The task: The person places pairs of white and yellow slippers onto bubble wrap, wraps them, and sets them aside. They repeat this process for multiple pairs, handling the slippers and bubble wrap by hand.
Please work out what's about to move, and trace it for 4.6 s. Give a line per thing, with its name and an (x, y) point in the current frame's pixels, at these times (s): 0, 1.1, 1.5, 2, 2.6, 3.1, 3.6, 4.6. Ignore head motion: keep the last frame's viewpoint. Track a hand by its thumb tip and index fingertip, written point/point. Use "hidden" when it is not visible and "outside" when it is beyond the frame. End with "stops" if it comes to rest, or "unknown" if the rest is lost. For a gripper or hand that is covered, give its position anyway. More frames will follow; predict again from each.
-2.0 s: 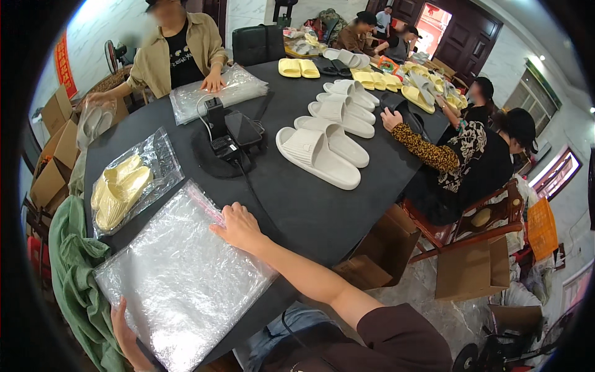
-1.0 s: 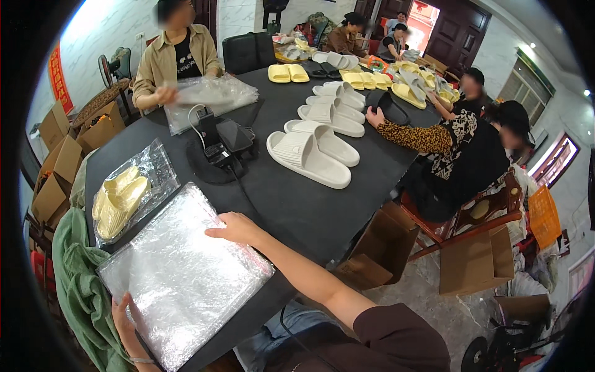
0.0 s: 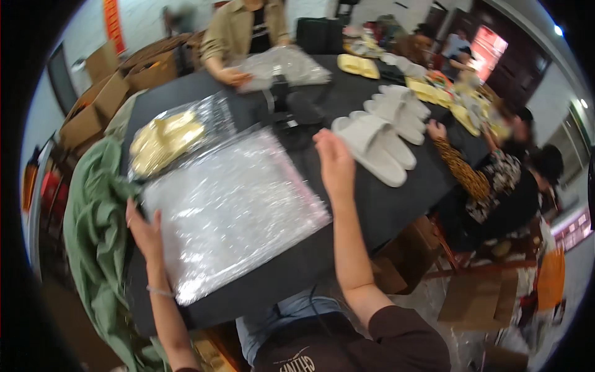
left hand: (153, 212)/(134, 199) (180, 220)/(169, 205) (180, 223)/(168, 207) (103, 234)/(97, 231) (108, 270)/(101, 270) (108, 287)/(100, 281) (180, 359)/(176, 355) (134, 303)/(140, 302)
right hand: (317, 140)/(316, 134) (243, 167)/(243, 156) (238, 193)/(240, 189) (234, 197)/(239, 190) (233, 196)/(238, 189) (241, 194)/(244, 189) (246, 189)/(245, 179) (235, 198)/(238, 189)

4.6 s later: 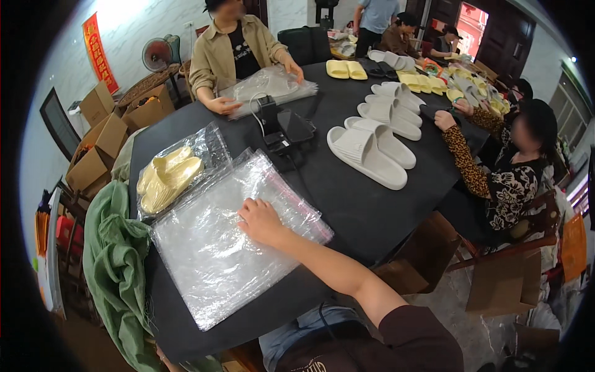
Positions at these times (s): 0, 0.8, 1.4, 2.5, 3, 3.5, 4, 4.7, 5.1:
pair of yellow slippers: hidden hidden hidden (100, 305) (183, 195) (213, 187) (217, 217) (227, 253) (232, 250)
clear plastic bag: hidden hidden hidden (100, 308) (184, 190) (203, 188) (210, 223) (229, 248) (234, 247)
left hand: (161, 330)/(167, 328) (143, 335)/(149, 339) (150, 339)/(157, 330) unknown
right hand: (241, 224)/(243, 215) (242, 224)/(243, 215) (240, 225)/(241, 214) (238, 208)/(239, 200) (287, 156)/(246, 159) (266, 200)/(258, 188) (272, 177)/(254, 186) (265, 186)/(270, 191) (267, 188)/(268, 178)

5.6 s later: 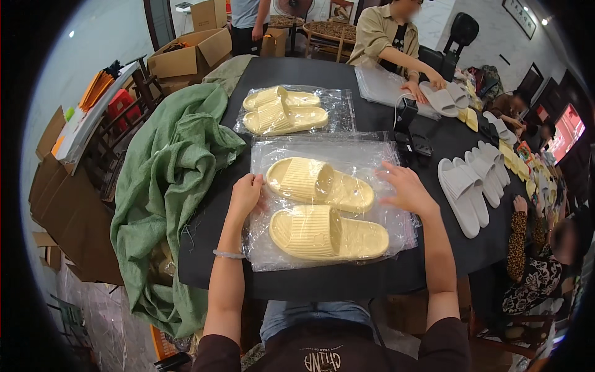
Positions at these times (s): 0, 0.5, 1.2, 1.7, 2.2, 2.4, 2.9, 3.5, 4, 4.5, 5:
pair of yellow slippers: (325, 209) (333, 199) (332, 199) (332, 198) (399, 187) (450, 174) (265, 258) (361, 157) (358, 155) (349, 168) (341, 188)
left hand: (260, 175)/(262, 187) (263, 174)/(260, 180) (271, 196)/(267, 177) (266, 195)/(266, 176) (261, 190)/(254, 177) (283, 190)/(256, 178) (280, 199)/(254, 181) (271, 186)/(253, 175) (259, 180)/(242, 166) (253, 184)/(250, 173) (272, 188)/(254, 175)
right hand: (387, 194)/(383, 171) (393, 133)/(398, 126) (418, 186)/(406, 184) (336, 204)/(326, 187) (396, 190)/(394, 179) (455, 171)/(455, 164) (254, 240)/(253, 228) (358, 145)/(353, 146) (354, 140)/(347, 139) (354, 146)/(347, 143) (340, 178)/(343, 172)

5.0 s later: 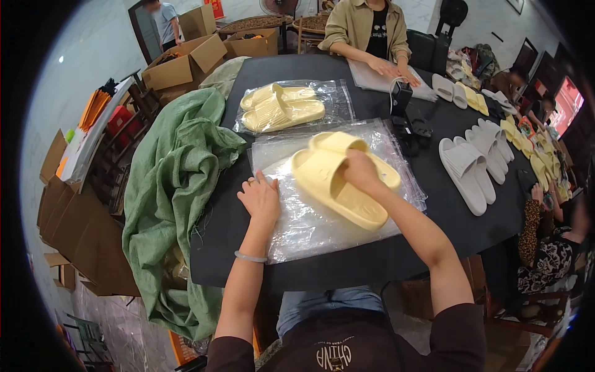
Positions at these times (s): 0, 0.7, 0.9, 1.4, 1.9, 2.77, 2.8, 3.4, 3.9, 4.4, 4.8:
pair of yellow slippers: (344, 177) (354, 158) (359, 156) (359, 160) (359, 160) (372, 187) (374, 186) (377, 181) (309, 181) (367, 173) (368, 172)
left hand: (276, 183)/(258, 172) (367, 243)/(366, 225) (361, 258)/(363, 246) (401, 252)/(406, 224) (295, 211)/(283, 188) (288, 216)/(274, 195) (289, 216)/(275, 194) (294, 176)/(279, 160) (295, 177)/(285, 159) unknown
right hand: (342, 167)/(344, 161) (349, 145)/(358, 144) (355, 142)/(361, 141) (358, 144)/(360, 143) (359, 151)/(361, 148) (371, 176)/(376, 173) (372, 175)/(377, 172) (378, 174)/(383, 167) (312, 171)/(313, 162) (365, 158)/(374, 154) (366, 158)/(375, 155)

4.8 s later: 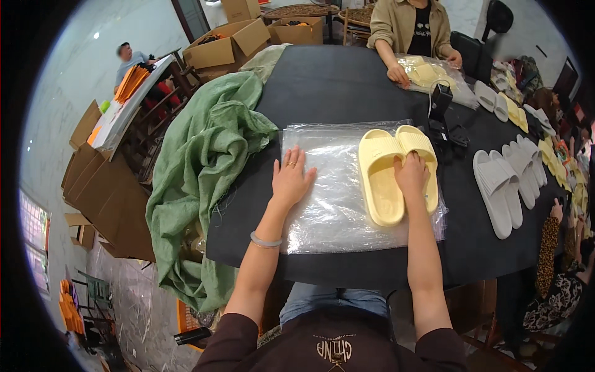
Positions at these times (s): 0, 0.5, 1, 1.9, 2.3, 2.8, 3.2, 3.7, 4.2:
pair of yellow slippers: (398, 174) (402, 181) (347, 199) (363, 189) (391, 187) (401, 180) (402, 177) (407, 173) (401, 176)
left hand: (313, 171)/(301, 152) (311, 171)/(300, 153) (304, 178)/(298, 153) (309, 174)/(300, 152) (311, 169)/(300, 150) (273, 161)/(269, 148) (206, 286)/(203, 281) (201, 236)/(198, 239) (210, 235)/(208, 238)
right hand: (398, 159)/(408, 157) (403, 165)/(412, 164) (342, 191)/(350, 182) (367, 187)/(375, 179) (388, 174)/(399, 171) (398, 165)/(411, 158) (404, 163)/(412, 156) (411, 161)/(419, 155) (401, 164)/(411, 154)

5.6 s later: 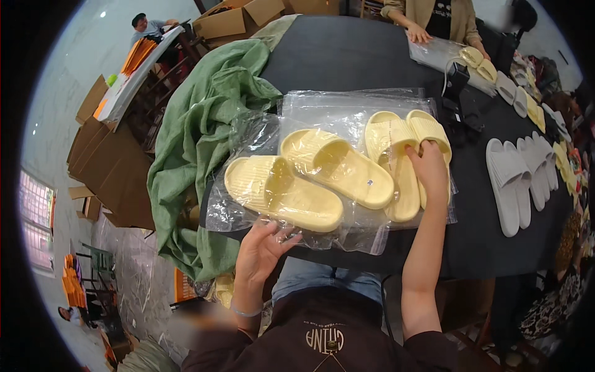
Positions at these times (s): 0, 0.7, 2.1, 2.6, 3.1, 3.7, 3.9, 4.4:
pair of yellow slippers: (409, 163) (439, 135) (509, 194) stops
pair of yellow slippers in a clear bag: (307, 181) (321, 176) (323, 173) (322, 167) (367, 154) stops
left hand: (276, 227)/(275, 204) (291, 211)/(300, 203) (239, 150)/(243, 167) (234, 151)/(240, 159) (277, 134)/(273, 124) (284, 109)/(282, 114) (284, 107)/(281, 111) (288, 122)/(281, 139)
right hand: (408, 148)/(419, 148) (443, 138)/(453, 135) (405, 150)/(408, 153) (417, 133)/(419, 135) (451, 133)/(449, 137) (420, 125)/(420, 133) (429, 123)/(424, 127) (443, 133)/(438, 128)

